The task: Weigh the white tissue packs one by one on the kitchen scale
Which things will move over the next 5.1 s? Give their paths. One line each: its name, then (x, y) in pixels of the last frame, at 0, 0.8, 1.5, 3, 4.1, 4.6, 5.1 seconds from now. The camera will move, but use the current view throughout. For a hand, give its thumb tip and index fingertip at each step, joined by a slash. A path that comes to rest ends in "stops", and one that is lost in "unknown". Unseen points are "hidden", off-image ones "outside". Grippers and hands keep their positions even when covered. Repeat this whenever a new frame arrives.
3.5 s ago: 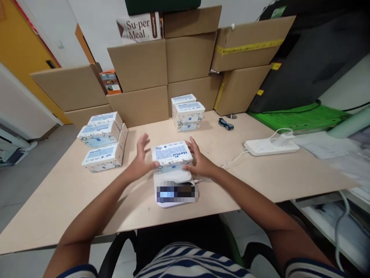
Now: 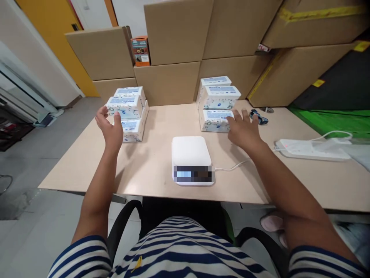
white tissue pack: (131, 130) (130, 134) (199, 141) (194, 139) (194, 139) (229, 99) (220, 106)
left hand: (118, 112)/(107, 107) (122, 126)/(126, 126) (180, 149)/(173, 126) (164, 140)/(171, 127) unknown
right hand: (226, 131)/(222, 119) (142, 135)/(141, 127) (212, 145)/(216, 128) (214, 145)/(208, 130) (220, 143)/(208, 122) (236, 101)/(245, 83) (238, 113)/(236, 104)

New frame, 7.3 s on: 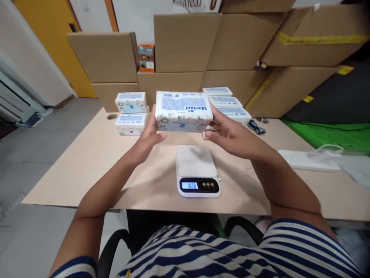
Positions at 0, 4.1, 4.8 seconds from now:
white tissue pack: (183, 111) (210, 159) (183, 138)
left hand: (169, 133)/(165, 102) (187, 193)/(183, 159) (175, 155)/(164, 134)

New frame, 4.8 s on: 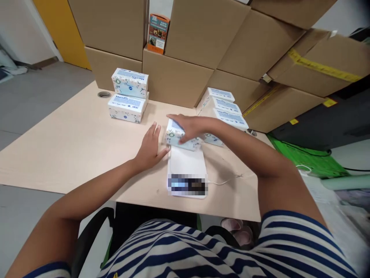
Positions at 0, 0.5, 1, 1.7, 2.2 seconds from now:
white tissue pack: (183, 134) (188, 109) stops
left hand: (170, 151)/(161, 126) (161, 145)/(153, 131) (159, 146)/(151, 132) (142, 130)/(135, 116) unknown
right hand: (180, 144)/(166, 114) (180, 116)/(175, 100) (175, 110)/(177, 105) (174, 114)/(176, 101) (122, 113)/(124, 105)

